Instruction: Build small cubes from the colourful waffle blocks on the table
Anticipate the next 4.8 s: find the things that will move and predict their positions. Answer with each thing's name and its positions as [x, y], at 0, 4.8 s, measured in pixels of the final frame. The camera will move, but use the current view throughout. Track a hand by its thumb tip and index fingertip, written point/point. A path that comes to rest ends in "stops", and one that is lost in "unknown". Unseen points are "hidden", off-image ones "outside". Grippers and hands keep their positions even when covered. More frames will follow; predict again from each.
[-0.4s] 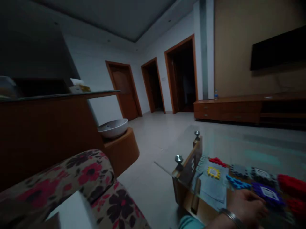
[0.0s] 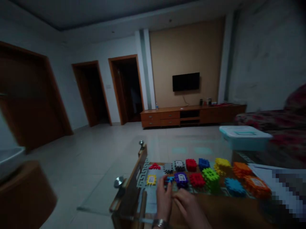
pile of colourful waffle blocks: [203, 174] [186, 163]
right hand: [175, 203]/[173, 205] [218, 166]/[216, 163]

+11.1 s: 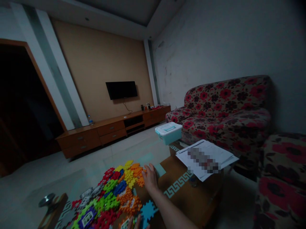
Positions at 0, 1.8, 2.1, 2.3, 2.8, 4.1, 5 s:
pile of colourful waffle blocks: [111, 197] outside outside outside outside outside outside

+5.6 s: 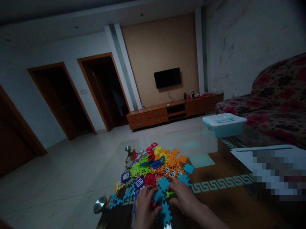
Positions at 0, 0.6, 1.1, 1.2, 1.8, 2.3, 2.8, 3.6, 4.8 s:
stack of light blue waffle blocks: hidden [179, 197] [184, 209] [183, 207] [179, 208] [182, 206] stops
lime green waffle block: [171, 195] [172, 185] stops
left hand: [158, 205]/[158, 191] [148, 206]/[153, 195] [173, 205]/[173, 193] [183, 216]/[183, 200] [164, 190]/[163, 181] [164, 193]/[164, 182] [183, 211]/[180, 196] [149, 197]/[153, 182] [159, 205]/[159, 188]
right hand: [174, 204]/[168, 195] [185, 212]/[179, 193] [191, 185]/[179, 174] [190, 186]/[180, 173] [188, 215]/[174, 196] [189, 174]/[184, 167] [191, 192]/[178, 175] [184, 188]/[178, 172] [182, 201]/[175, 187]

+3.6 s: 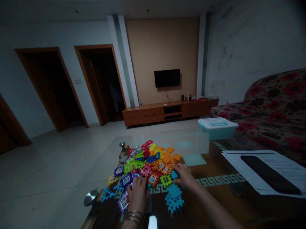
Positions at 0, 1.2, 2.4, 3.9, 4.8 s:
left hand: [143, 192]/[147, 177] [152, 200]/[153, 184] [181, 215]/[179, 202] [175, 213]/[176, 198] [178, 214]/[172, 188]
right hand: [176, 184]/[172, 169] [174, 196]/[168, 183] [176, 184]/[169, 184] [182, 190]/[170, 185] [189, 208]/[171, 195]

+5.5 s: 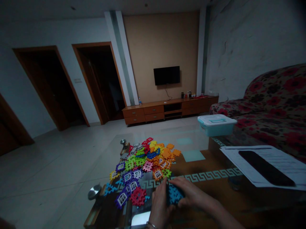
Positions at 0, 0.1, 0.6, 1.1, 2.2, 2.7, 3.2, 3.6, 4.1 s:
stack of light blue waffle blocks: [175, 194] [173, 193] [172, 193] [170, 190] [171, 190] [173, 190] [171, 190] [173, 189] [174, 190]
left hand: [169, 212]/[165, 179] [168, 211]/[164, 179] [170, 209]/[164, 177] [168, 214]/[163, 177] [173, 209]/[163, 176] [164, 181]/[167, 179] [171, 195]/[160, 178] [173, 203]/[168, 177] [170, 206]/[167, 178]
right hand: [180, 209]/[168, 182] [179, 210]/[167, 182] [178, 204]/[166, 185] [178, 202]/[164, 182] [176, 205]/[167, 176] [184, 190]/[179, 191] [190, 203]/[178, 182] [181, 208]/[171, 183] [181, 208]/[169, 177]

